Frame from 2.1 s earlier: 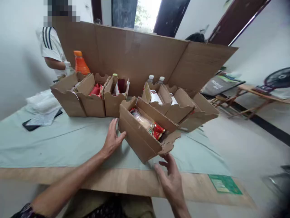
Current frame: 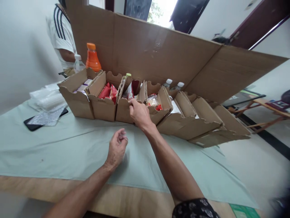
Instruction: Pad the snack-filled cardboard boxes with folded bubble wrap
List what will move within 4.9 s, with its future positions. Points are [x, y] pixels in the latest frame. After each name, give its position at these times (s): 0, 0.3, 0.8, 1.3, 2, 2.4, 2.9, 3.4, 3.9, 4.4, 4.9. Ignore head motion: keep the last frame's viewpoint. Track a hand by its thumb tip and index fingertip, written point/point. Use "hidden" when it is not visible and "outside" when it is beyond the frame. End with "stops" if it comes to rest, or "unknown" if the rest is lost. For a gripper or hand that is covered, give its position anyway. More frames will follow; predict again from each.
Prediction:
cardboard box with white and maroon snack pouch: [129, 101] [132, 126] [158, 175] [160, 135] [158, 136] [158, 136] [158, 136] [158, 136] [158, 136] [158, 136] [155, 134]
long bubble wrap strip: hidden hidden hidden hidden [50, 100] [39, 107] [129, 187] [142, 189] [150, 190] [138, 175] [147, 173]
left hand: [125, 136]/[124, 130] [101, 144]/[93, 132] [119, 180]/[115, 162] [130, 146]/[129, 130] [52, 105]/[50, 100] [26, 113]/[27, 115] [101, 177]/[114, 172] [123, 212]/[107, 165] [114, 167]/[114, 155] [104, 168]/[98, 148] [131, 148]/[128, 131]
right hand: [131, 106]/[129, 103] [139, 143]/[133, 141] outside/[180, 186] [162, 154]/[165, 149] [158, 158]/[160, 156] [157, 158]/[159, 155] [153, 217]/[151, 169] [158, 204]/[148, 194] [176, 193]/[172, 188] [169, 173]/[168, 167] [166, 154]/[165, 148]

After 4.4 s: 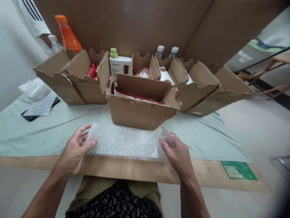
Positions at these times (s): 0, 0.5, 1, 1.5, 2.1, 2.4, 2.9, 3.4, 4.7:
long bubble wrap strip: [128, 143] [137, 140] [134, 138] [133, 142] [116, 153] [100, 152] [91, 132] [91, 132] [95, 139]
left hand: [96, 140]/[91, 127] [120, 122]/[116, 108] [113, 138]/[111, 119] [113, 147]/[117, 139] [81, 129]/[81, 128] [91, 120]/[90, 107] [87, 147]/[88, 134] [90, 150]/[83, 134] [81, 151]/[75, 139]
right hand: [160, 139]/[160, 136] [156, 123]/[157, 119] [158, 134]/[155, 126] [177, 149]/[174, 142] [148, 162]/[145, 150] [114, 176]/[109, 163] [107, 141]/[111, 126] [109, 148]/[101, 148] [104, 144]/[99, 139]

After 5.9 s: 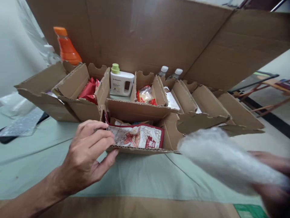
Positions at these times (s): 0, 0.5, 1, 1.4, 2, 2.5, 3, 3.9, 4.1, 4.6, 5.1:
cardboard box with white and maroon snack pouch: [138, 130] [142, 131] [142, 128] [139, 129] [124, 179] [109, 166] [89, 150] [119, 103] [112, 96] stops
cardboard box with red snack bags: [84, 93] [84, 93] [84, 93] [84, 93] [84, 93] [84, 93] [84, 93] [84, 93] [84, 93] [84, 93] [66, 136]
long bubble wrap strip: [122, 155] [140, 106] [132, 123] [135, 121] [123, 155] [108, 143] [90, 133] [113, 94] [112, 90] stops
left hand: [113, 146]/[116, 145] [112, 144]/[114, 144] [114, 141]/[115, 141] [97, 146]/[86, 120] [90, 202]/[85, 171] [91, 207]/[76, 176] [100, 207]/[78, 184] [128, 143]/[124, 121] [124, 152]/[124, 136] [73, 163]/[81, 155] [41, 165]/[39, 153]

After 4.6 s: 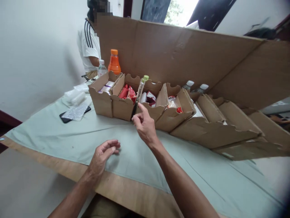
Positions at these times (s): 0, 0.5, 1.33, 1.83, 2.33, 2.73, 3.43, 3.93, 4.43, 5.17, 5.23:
cardboard box with red snack bags: [126, 98] [123, 124] [173, 138] stops
bubble wrap sheet: [76, 111] [76, 111] [76, 111] [76, 111] [79, 109] [91, 139] [137, 178] [134, 186] [149, 195] [149, 180] [149, 180]
bubble wrap sheet: [78, 99] [78, 99] [78, 99] [78, 99] [78, 99] [70, 119] [77, 129] stops
left hand: [116, 147]/[117, 143] [96, 142]/[92, 134] [142, 150]/[136, 129] [101, 143]/[104, 135] [78, 117]/[80, 116] [88, 137]/[91, 136] [121, 172]/[122, 161] [119, 164]/[116, 165] [142, 164]/[146, 154] [137, 190]/[139, 169] [137, 190]/[140, 169]
right hand: [135, 117]/[136, 106] [135, 140]/[129, 140] [180, 162]/[180, 152] [173, 167]/[172, 162] [173, 167]/[172, 162] [173, 167]/[171, 161] [181, 186]/[179, 177] [151, 202]/[149, 202] outside/[155, 213] outside/[156, 209] [155, 217]/[150, 202]

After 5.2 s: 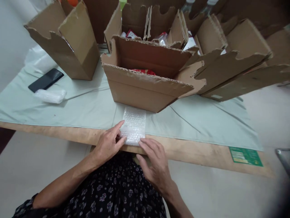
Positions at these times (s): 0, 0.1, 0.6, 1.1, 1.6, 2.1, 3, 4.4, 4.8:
cardboard box with red snack bags: [147, 77] [147, 77] [147, 77] [147, 77] [147, 77] [147, 77] [147, 77] [72, 85] [74, 73]
bubble wrap sheet: [134, 127] [134, 127] [133, 125] [130, 124] [130, 131] [143, 114] [169, 79] [93, 66] [91, 59]
left hand: [124, 135]/[125, 120] [124, 135]/[125, 120] [123, 131]/[127, 126] [123, 126]/[125, 120] [122, 131]/[124, 115] [123, 123]/[126, 114] [116, 101]/[108, 82] [95, 131]/[69, 118] [99, 124]/[76, 108]
right hand: [140, 153]/[137, 143] [139, 149]/[134, 140] [143, 136]/[140, 130] [137, 126]/[135, 118] [137, 134]/[136, 130] unknown

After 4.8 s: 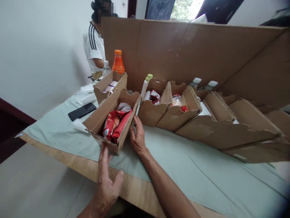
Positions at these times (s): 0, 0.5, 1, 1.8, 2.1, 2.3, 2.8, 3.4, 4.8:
cardboard box with red snack bags: [115, 121] [131, 99] stops
cardboard box with white and purple packs: [110, 87] [110, 87] [110, 87] [94, 116] [134, 156] [145, 156] [171, 137] stops
bubble wrap sheet: [124, 108] [134, 90] stops
bubble wrap sheet: [79, 125] [79, 125] [79, 125] [79, 125] [79, 125] [79, 125] [79, 125] [100, 148] [156, 171]
left hand: [118, 167]/[105, 147] [132, 132]/[129, 117] [117, 158]/[123, 151] [82, 154]/[65, 142] [99, 159]/[85, 139] [113, 162]/[109, 145] [103, 134]/[95, 122] [92, 153]/[88, 144] [131, 160]/[131, 149]
right hand: [131, 127]/[131, 116] [138, 125]/[137, 121] [130, 125]/[128, 122] [117, 128]/[114, 130] [178, 158]/[176, 147] [171, 187]/[174, 162] [178, 165]/[180, 154] [154, 175]/[151, 156] [187, 179]/[190, 169]

